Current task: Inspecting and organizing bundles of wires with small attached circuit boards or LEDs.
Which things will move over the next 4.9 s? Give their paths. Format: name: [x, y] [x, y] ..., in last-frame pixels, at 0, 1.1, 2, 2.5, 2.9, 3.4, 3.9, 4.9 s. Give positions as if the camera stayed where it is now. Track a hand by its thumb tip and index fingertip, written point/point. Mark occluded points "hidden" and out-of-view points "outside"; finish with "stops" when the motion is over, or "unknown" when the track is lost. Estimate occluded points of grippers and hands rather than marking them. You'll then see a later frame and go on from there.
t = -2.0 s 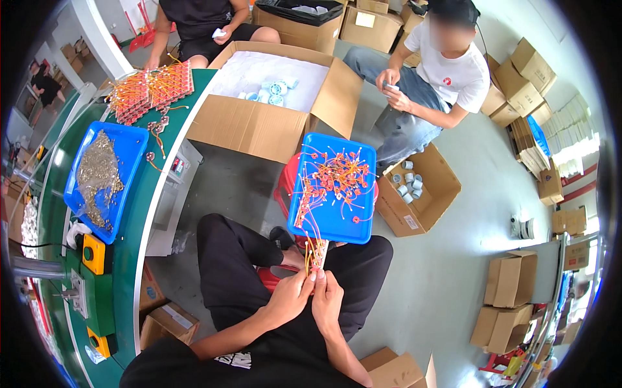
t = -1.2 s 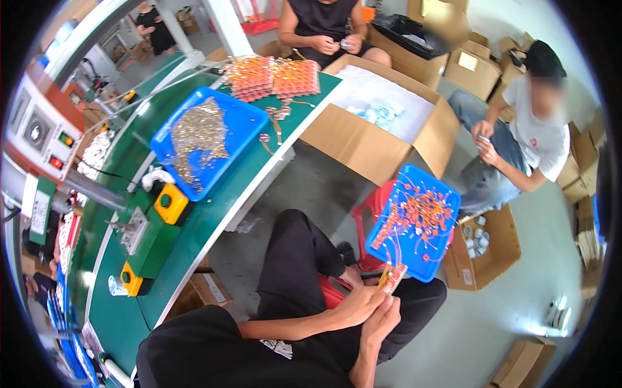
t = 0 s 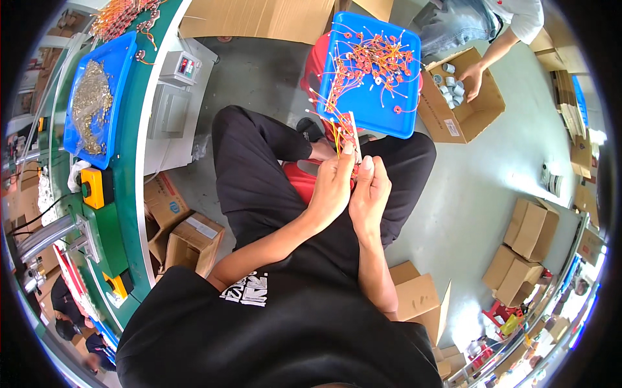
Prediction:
red circuit board strip with orange wires: [350, 144] [340, 139] [328, 133] [345, 138] [372, 172] [349, 145] [355, 132] [329, 148]
left hand: [348, 147]/[351, 175] [341, 149]/[352, 157] [329, 133]/[333, 152] [341, 149]/[342, 165] [371, 188]/[351, 201] [355, 115]/[358, 141] [358, 112]/[369, 118] [313, 124]/[326, 131]
right hand: [366, 159]/[362, 176] [354, 160]/[346, 178] [356, 144]/[347, 150] [367, 122]/[353, 116] [389, 150]/[381, 155] [403, 156]/[397, 164] [398, 155]/[391, 164] [373, 128]/[368, 126]

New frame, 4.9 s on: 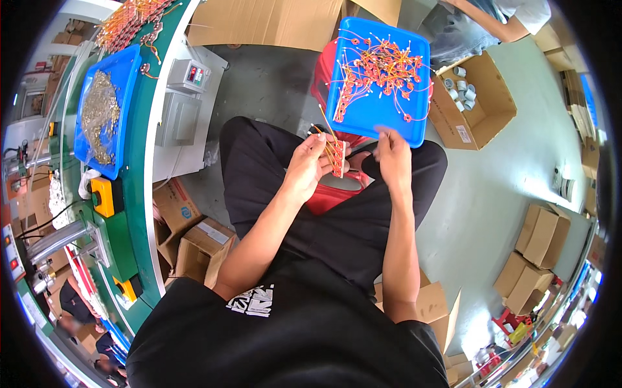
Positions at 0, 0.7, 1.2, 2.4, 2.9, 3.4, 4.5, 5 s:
red circuit board strip with orange wires: [336, 158] [346, 158] hidden hidden hidden [346, 152] [338, 183] [331, 177]
left hand: [320, 134]/[333, 141] [338, 136]/[351, 146] [363, 144]/[365, 160] [264, 144]/[274, 162] [298, 145]/[317, 165] [354, 149]/[361, 163] [336, 142]/[341, 169] [329, 151]/[339, 183]
right hand: [381, 137]/[377, 134] [355, 161]/[355, 166] [381, 144]/[382, 130] [287, 136]/[287, 121] [333, 134]/[339, 107] [366, 145]/[370, 163] [341, 150]/[346, 152] [336, 165]/[341, 167]

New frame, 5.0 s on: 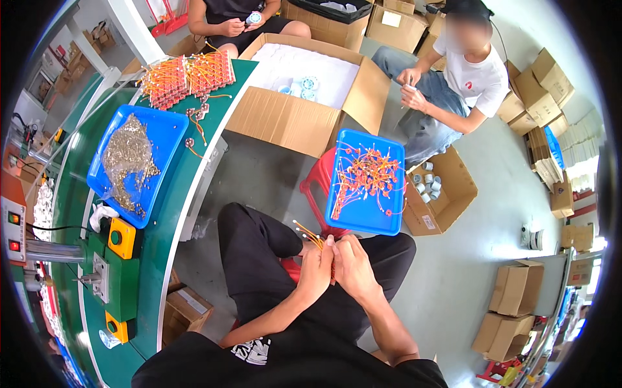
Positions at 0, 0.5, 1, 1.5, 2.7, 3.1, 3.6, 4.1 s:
red circuit board strip with orange wires: [328, 258] [337, 253] [337, 263] [338, 261] [345, 264] [341, 267] [335, 274] [339, 275]
left hand: [329, 239]/[333, 263] [326, 224]/[330, 252] [336, 233]/[335, 252] [332, 229]/[336, 251] [348, 246]/[344, 246] [345, 244]/[344, 262] [342, 253]/[338, 270] [343, 249]/[341, 273]
right hand: [333, 249]/[337, 251] [362, 233]/[358, 239] [337, 251]/[342, 253] [346, 247]/[345, 253] [357, 247]/[352, 255] [349, 256]/[348, 261] stops

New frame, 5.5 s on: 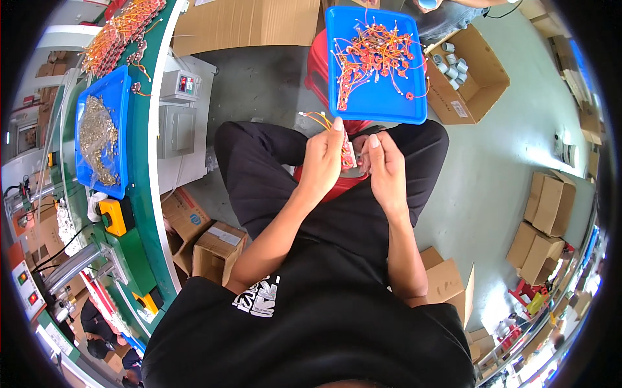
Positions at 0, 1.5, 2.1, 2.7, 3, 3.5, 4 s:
red circuit board strip with orange wires: [347, 155] [358, 150] [337, 129] [351, 144] [356, 128] hidden hidden
small circuit board piece with orange wire: hidden hidden hidden [377, 148] [394, 149] [410, 155] [369, 153]
left hand: [338, 123]/[343, 152] [359, 133]/[362, 161] [334, 118]/[343, 143] [352, 127]/[374, 132] [350, 109]/[365, 121] [383, 68]/[376, 72] [369, 147]/[362, 165]
right hand: [369, 140]/[364, 152] [359, 150]/[363, 161] [343, 142]/[351, 147] [392, 135]/[384, 152] [409, 137]/[401, 155] [426, 146]/[416, 161] [375, 152]/[376, 163]

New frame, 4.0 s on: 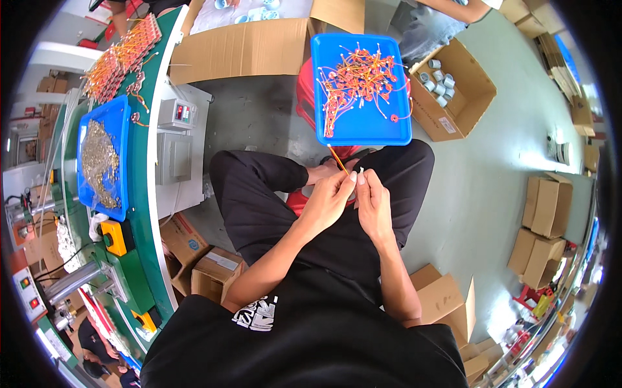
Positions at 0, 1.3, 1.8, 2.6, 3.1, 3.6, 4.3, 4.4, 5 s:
long red circuit board strip with orange wires: [330, 118] [330, 118] [330, 118] [341, 129] [340, 127] [326, 118] [289, 194] [287, 197] [303, 185]
round red board with single wire: hidden hidden hidden hidden hidden hidden [340, 122] [337, 121] [323, 123]
left hand: [353, 173]/[348, 191] [361, 116]/[360, 132] [292, 138]/[295, 153] [317, 142]/[332, 151] [346, 110]/[346, 105] [340, 104]/[336, 93] [268, 174]/[292, 171] [269, 178]/[292, 172] [291, 161]/[315, 156]
right hand: [359, 177]/[361, 187] [380, 133]/[385, 150] [336, 132]/[346, 132] [349, 133]/[348, 142] [412, 142]/[378, 133] [426, 162]/[393, 178] [343, 134]/[341, 125] [344, 132]/[340, 125] [310, 184]/[310, 180]

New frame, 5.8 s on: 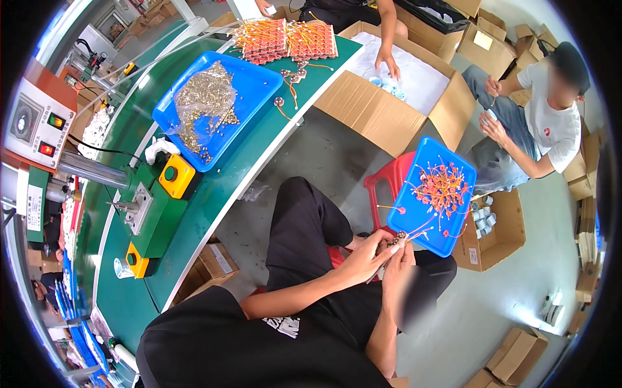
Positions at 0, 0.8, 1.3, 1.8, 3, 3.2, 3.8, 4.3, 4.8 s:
long red circuit board strip with orange wires: [391, 252] [385, 263] [387, 266] [388, 269] [397, 270] [398, 272] [388, 265] [385, 266] hidden
left hand: [395, 249]/[390, 245] [400, 238]/[398, 244] [407, 228]/[404, 230] [408, 233]/[401, 238] [431, 242]/[427, 239] [429, 235]/[428, 230] [410, 215]/[406, 224] [411, 222]/[403, 231] [419, 236]/[416, 238]
right hand: [402, 242]/[395, 247] [407, 241]/[400, 247] [419, 237]/[409, 246] [417, 236]/[410, 241] [443, 237]/[436, 224] [442, 237]/[433, 230] [412, 230]/[409, 228] [420, 221]/[419, 227] [432, 235]/[434, 219]

